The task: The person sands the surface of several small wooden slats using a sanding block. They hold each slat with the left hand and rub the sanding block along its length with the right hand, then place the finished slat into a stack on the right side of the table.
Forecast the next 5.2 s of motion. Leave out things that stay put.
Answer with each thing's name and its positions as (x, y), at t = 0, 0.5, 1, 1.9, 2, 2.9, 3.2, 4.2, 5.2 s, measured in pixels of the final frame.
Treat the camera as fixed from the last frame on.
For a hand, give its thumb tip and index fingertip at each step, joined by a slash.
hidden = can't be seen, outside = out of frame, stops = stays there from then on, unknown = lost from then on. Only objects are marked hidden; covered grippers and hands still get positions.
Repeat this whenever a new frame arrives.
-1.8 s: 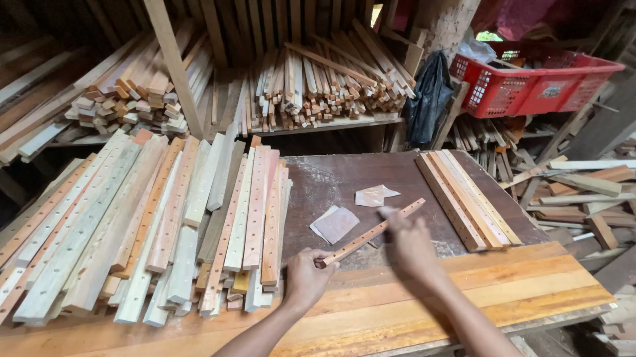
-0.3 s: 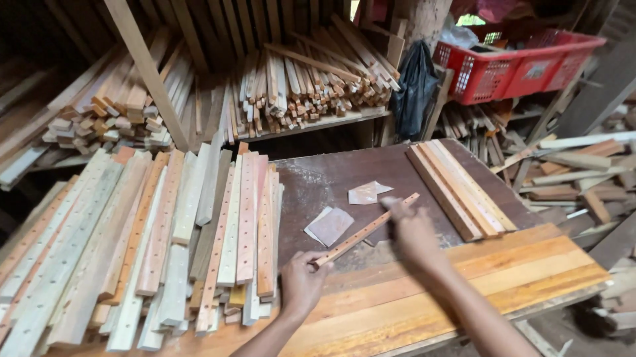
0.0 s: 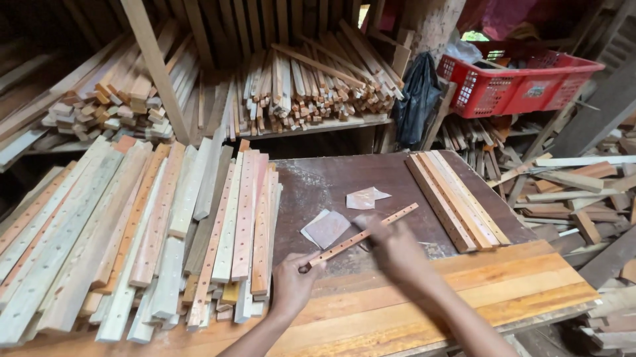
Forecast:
small sanding block with sandpaper: (365, 222) (409, 209) (408, 209) (322, 258) (368, 226) (343, 244) (405, 209) (413, 210) (364, 233)
orange-brown wooden slat with holes: (360, 237) (363, 243) (361, 243) (369, 239) (367, 240) (367, 239) (363, 241) (366, 245) (374, 240)
left hand: (324, 264)/(320, 251) (323, 278)/(313, 250) (326, 274)/(306, 261) (326, 276)/(307, 263) (329, 275)/(308, 262) (325, 274)/(307, 261) (327, 273)/(309, 262) (333, 273)/(314, 258) (331, 273)/(315, 258)
right hand: (375, 241)/(350, 222) (421, 226)/(413, 205) (427, 226)/(413, 206) (344, 279)/(325, 257) (382, 244)/(362, 222) (366, 272)/(343, 244) (419, 234)/(399, 212) (432, 236)/(416, 211) (371, 229)/(359, 263)

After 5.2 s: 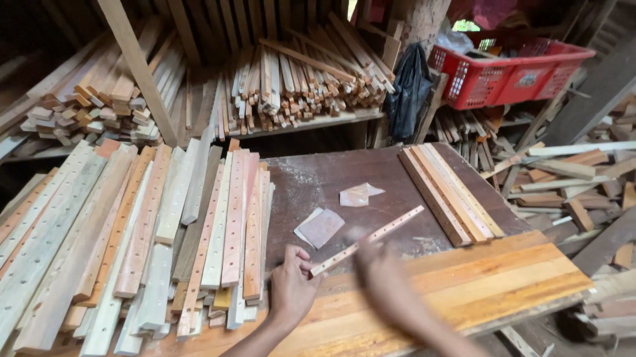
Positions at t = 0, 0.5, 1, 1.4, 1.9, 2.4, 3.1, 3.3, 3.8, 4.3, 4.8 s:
small sanding block with sandpaper: (356, 235) (336, 252) (329, 257) (355, 232) (326, 263) (397, 262) (443, 199) (441, 197) (444, 196) (442, 195) (365, 215)
orange-brown wooden slat with holes: (367, 241) (368, 241) (366, 241) (362, 239) (361, 243) (385, 262) (432, 198) (432, 192) (428, 184) (430, 184) (438, 194)
left hand: (325, 276)/(307, 261) (326, 279)/(307, 263) (325, 278)/(305, 263) (322, 269)/(317, 260) (325, 274)/(324, 262) (366, 293)/(375, 278) (454, 230)/(431, 212) (455, 228)/(431, 211) (452, 227)/(431, 202) (456, 228)/(435, 203) (376, 263)/(364, 245)
right hand: (362, 230)/(351, 266) (355, 279)/(330, 251) (353, 289)/(331, 257) (364, 238)/(344, 231) (354, 296)/(328, 263) (391, 276)/(384, 255) (441, 215)/(436, 200) (441, 210)/(436, 196) (444, 208)/(443, 192) (444, 206)/(445, 193) (361, 233)/(355, 228)

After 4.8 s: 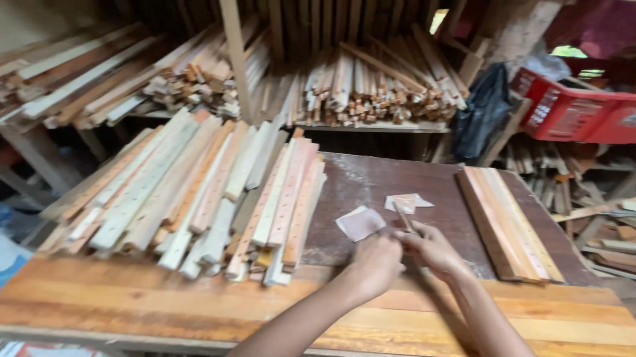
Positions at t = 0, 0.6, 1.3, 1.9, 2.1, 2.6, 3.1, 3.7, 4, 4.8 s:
small sanding block with sandpaper: (403, 218) (308, 182) (399, 241) (382, 242) (424, 231) (405, 236) (381, 248) (436, 231) (362, 250) (373, 243)
pale pink wooden slat with holes: (289, 190) (291, 174) (408, 245) (393, 247) stops
left hand: (404, 268)/(396, 248) (292, 217)/(279, 204) (363, 261)/(364, 242) (343, 270)/(338, 244) (344, 268)/(337, 246) (344, 268)/(338, 248) (345, 270)/(341, 251) (346, 269)/(338, 246) stops
right hand: (396, 234)/(390, 229) (290, 196)/(292, 199) (384, 256)/(392, 240) (381, 257)/(381, 249) (428, 249)/(419, 238) (407, 227)/(406, 250) (402, 284)/(382, 248) (433, 253)/(433, 240) (365, 267)/(354, 250) (377, 267)/(367, 252)

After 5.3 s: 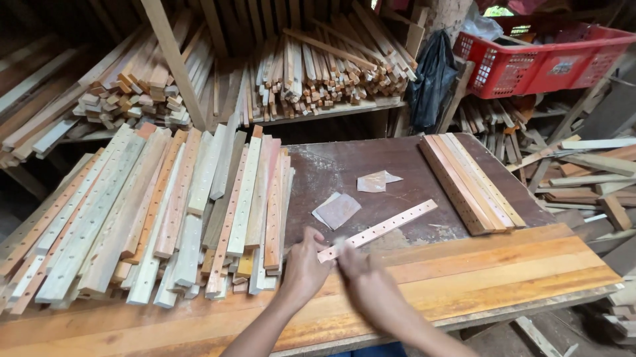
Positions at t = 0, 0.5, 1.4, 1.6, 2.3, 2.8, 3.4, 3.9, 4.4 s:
small sanding block with sandpaper: (341, 244) (430, 196) (373, 228) (398, 213) (359, 233) (428, 216) (360, 236) (385, 223) (375, 228)
left hand: (328, 262)/(322, 242) (333, 269)/(322, 237) (336, 266)/(315, 232) (335, 266)/(316, 232) (334, 265)/(318, 234) (317, 266)/(329, 255) (319, 277)/(312, 250) (320, 279)/(315, 260) (317, 279)/(314, 261)
right hand: (352, 271)/(339, 240) (433, 216)/(426, 199) (391, 251)/(370, 225) (400, 234)/(391, 220) (372, 248)/(349, 235) (450, 247)/(430, 221) (380, 255)/(353, 236) (380, 215)/(392, 229) (395, 250)/(369, 226)

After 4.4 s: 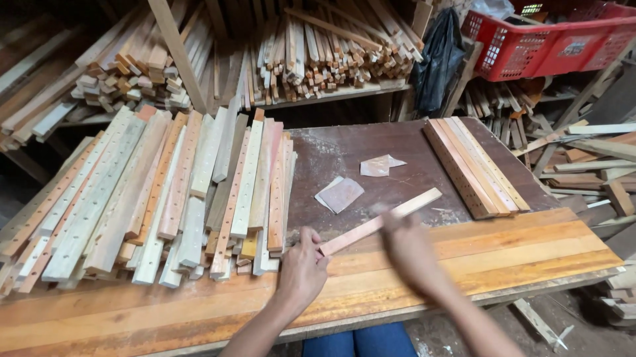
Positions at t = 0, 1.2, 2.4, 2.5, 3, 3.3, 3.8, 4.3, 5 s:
small sanding block with sandpaper: (381, 210) (429, 189) (369, 215) (418, 184) (419, 185) (342, 241) (351, 231) (348, 232) (420, 185)
left hand: (322, 260)/(319, 243) (342, 260)/(331, 239) (336, 260)/(319, 232) stops
right hand: (400, 233)/(374, 208) (443, 214)/(433, 187) (387, 236)/(358, 215) (436, 211)/(418, 188) (439, 207)/(421, 187) (373, 269)/(344, 250) (363, 250)/(346, 226) (366, 248)/(340, 231) (440, 210)/(424, 186)

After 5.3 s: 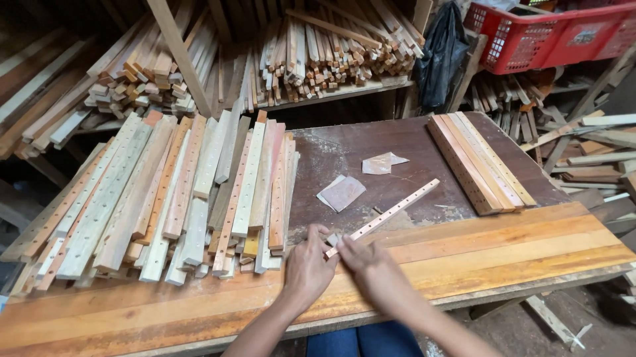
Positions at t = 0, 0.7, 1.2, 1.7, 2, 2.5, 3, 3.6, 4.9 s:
small sanding block with sandpaper: (335, 240) (415, 236) (481, 217) (513, 153) (506, 155) (503, 161) (460, 160) (288, 190) (323, 154)
pale pink wooden slat with holes: (383, 218) (406, 229) (466, 217) (495, 153) (490, 154) stops
left hand: (331, 257)/(324, 232) (378, 280)/(378, 244) (498, 268)/(484, 248) (542, 188)/(494, 166) (539, 191)/(499, 176) (537, 197)/(498, 174) (448, 207)/(432, 201) (279, 222)/(274, 217) (326, 209)/(319, 189)
right hand: (367, 266)/(340, 242) (414, 254)/(406, 237) (483, 241)/(474, 218) (513, 170)/(507, 154) (517, 174)/(511, 157) (514, 178)/(506, 157) (456, 175)/(450, 158) (287, 204)/(283, 203) (312, 170)/(317, 156)

